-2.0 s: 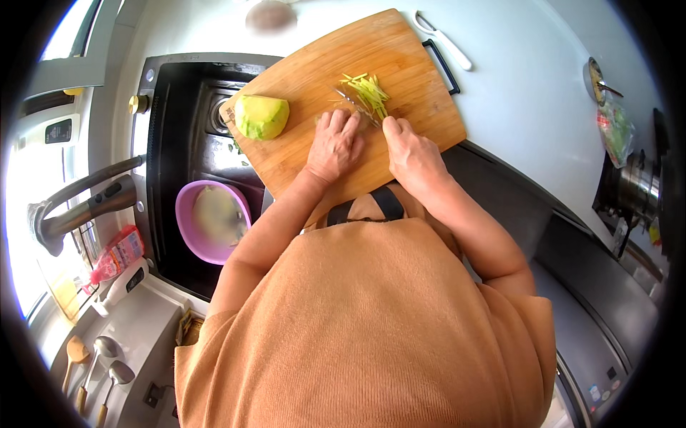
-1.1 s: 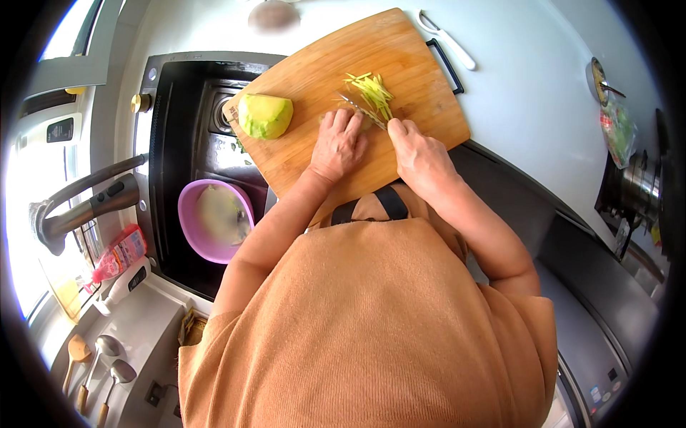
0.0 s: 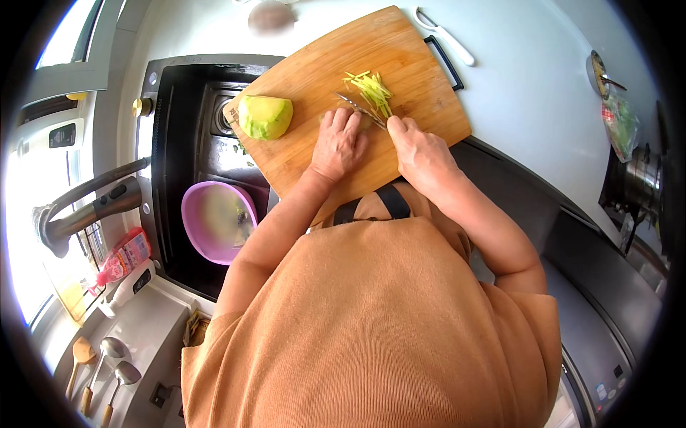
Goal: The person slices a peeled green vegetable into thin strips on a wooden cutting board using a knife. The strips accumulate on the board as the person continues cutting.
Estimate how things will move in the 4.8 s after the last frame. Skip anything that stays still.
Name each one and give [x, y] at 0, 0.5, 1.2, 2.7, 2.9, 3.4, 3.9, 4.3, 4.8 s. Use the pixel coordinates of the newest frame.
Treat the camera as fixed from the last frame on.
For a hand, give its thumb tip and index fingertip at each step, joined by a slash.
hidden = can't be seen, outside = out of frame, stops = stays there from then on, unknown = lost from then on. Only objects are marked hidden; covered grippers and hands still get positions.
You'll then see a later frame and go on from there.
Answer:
kitchen knife with wooden handle: [370, 114] [371, 102] [367, 113] [366, 108] [365, 113] [370, 126] [373, 122] [377, 129] [376, 116]
right hand: [403, 147]/[399, 131] [394, 128]/[396, 117] [396, 143]/[394, 130] [392, 139]/[391, 127] [399, 147]/[395, 133] [402, 154]/[400, 145] [403, 152]/[402, 141] [413, 157]/[407, 145] [402, 146]/[401, 135]

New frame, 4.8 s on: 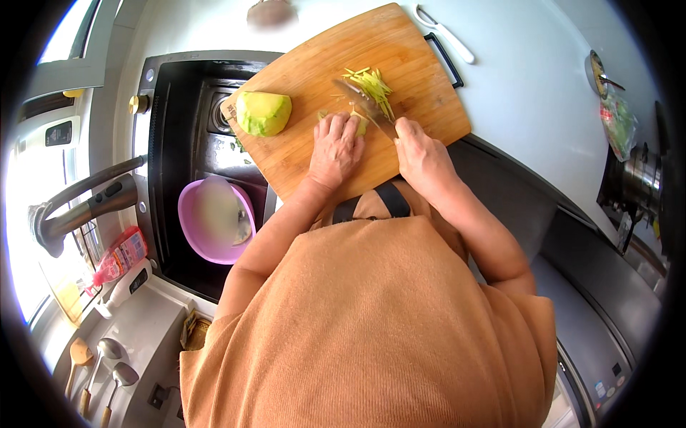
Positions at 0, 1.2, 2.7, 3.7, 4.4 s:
kitchen knife with wooden handle: [376, 113] [376, 128] [368, 119] [365, 118] [370, 131]
right hand: [402, 143]/[401, 132] [412, 158]/[407, 146] [396, 151]/[393, 139] [396, 147]/[394, 136] [405, 158]/[402, 149]

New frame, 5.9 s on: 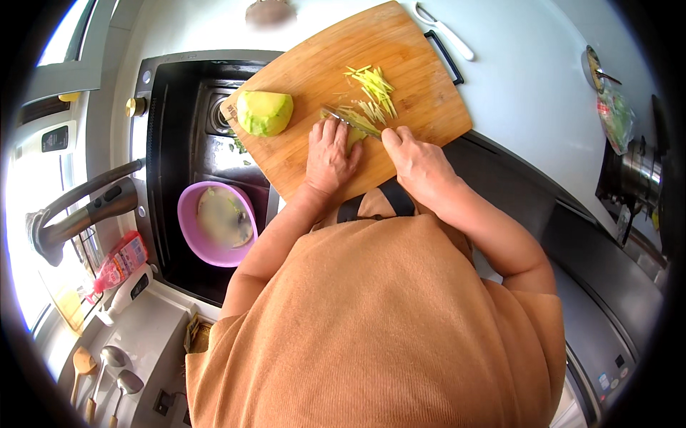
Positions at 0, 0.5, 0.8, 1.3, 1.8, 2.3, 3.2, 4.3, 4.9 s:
kitchen knife with wooden handle: [366, 127] [374, 129] [374, 131] [375, 114] [368, 128] [364, 112] [354, 123] [371, 133] [395, 125]
left hand: [356, 145]/[347, 120] [356, 144]/[347, 119] [356, 143]/[347, 119] [355, 142]/[348, 119] [357, 143]/[347, 120] [355, 140]/[348, 120] [355, 142]/[346, 120] [355, 146]/[344, 124] [358, 129]/[359, 119]
right hand: [400, 151]/[397, 141] [409, 156]/[403, 144] [410, 157]/[407, 147] [400, 141]/[400, 132] [408, 156]/[402, 145] [395, 138]/[392, 128] [384, 148]/[382, 139] [407, 160]/[400, 145] [429, 136]/[420, 132]

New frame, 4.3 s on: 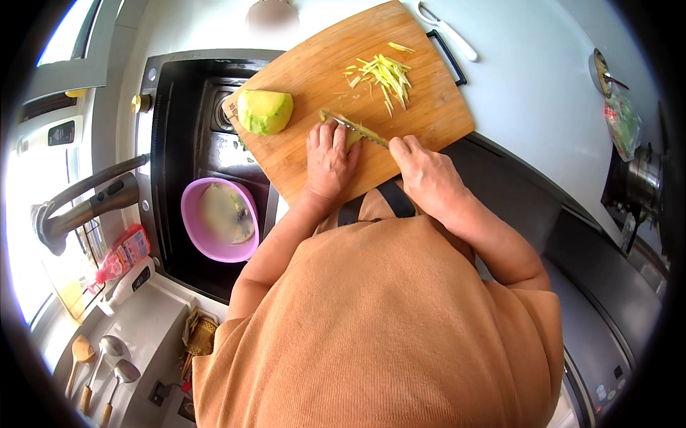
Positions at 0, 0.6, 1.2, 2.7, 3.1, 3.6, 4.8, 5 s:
kitchen knife with wooden handle: [370, 134] [394, 126] [414, 111] [417, 109] [409, 106] [398, 112] [416, 110] [408, 113]
small piece of peeled green vegetable: [352, 138] [343, 140] [340, 142] [340, 142] [340, 142] [340, 142] [364, 120] [365, 122]
pile of thin green vegetable strips: [384, 76] [384, 76] [402, 74] [398, 76] [384, 68] [382, 75] stops
left hand: [355, 146]/[345, 125] [355, 130]/[355, 120] [377, 87]/[369, 86] [368, 92]/[374, 86] [380, 86]/[380, 74] [364, 81]/[359, 68] [368, 138]/[349, 121] [369, 141]/[351, 116]
right hand: [406, 161]/[398, 146] [428, 138]/[418, 133] [430, 116]/[423, 115] [438, 113]/[433, 112] [426, 109]/[420, 107] [426, 115]/[418, 114] [441, 134]/[445, 126] [437, 140]/[438, 129]

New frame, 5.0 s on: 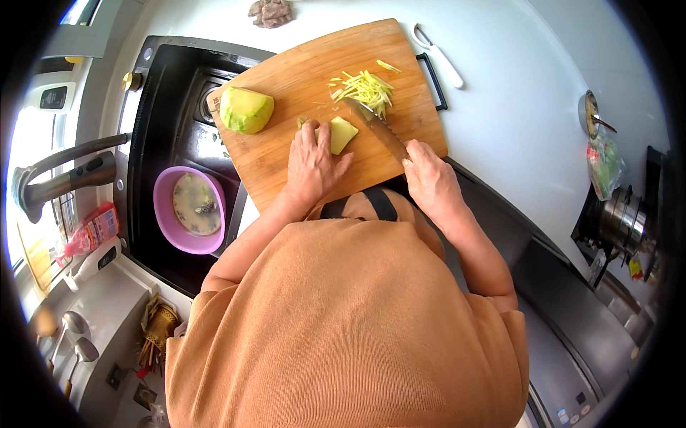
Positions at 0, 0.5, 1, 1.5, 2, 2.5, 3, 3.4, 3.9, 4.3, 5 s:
kitchen knife with wooden handle: [384, 131] [373, 134] [367, 137] [362, 130] [359, 134] [357, 120] [360, 135] [349, 125] [358, 132] [354, 132] [351, 114]
left hand: [342, 152]/[328, 126] [343, 144]/[346, 128] stops
right hand: [408, 160]/[410, 150] [405, 161]/[403, 153] [402, 164]/[397, 154] [397, 162]/[392, 151] [397, 164]/[391, 152] [385, 148]/[383, 137] [398, 164]/[391, 152] [382, 152]/[378, 143] [393, 159]/[388, 149] [390, 159]/[383, 147] [378, 144]/[376, 133]

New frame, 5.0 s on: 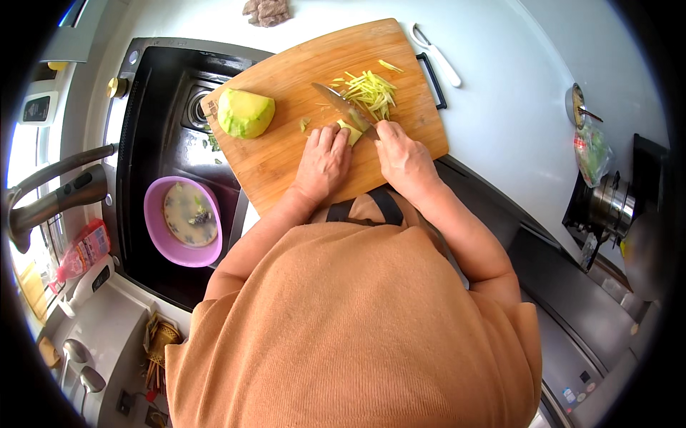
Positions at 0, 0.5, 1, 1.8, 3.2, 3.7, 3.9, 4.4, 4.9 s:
kitchen knife with wooden handle: [356, 116] [365, 136] [357, 124] [359, 133] [363, 117] [360, 131] [356, 127] [362, 134] [363, 115]
right hand: [383, 145]/[382, 135] [401, 162]/[395, 153] [385, 150]/[382, 140] [394, 160]/[388, 150] [386, 145]/[388, 136] [397, 159]/[391, 149] [389, 152]/[385, 143] [398, 161]/[391, 149] [391, 143]/[391, 136]

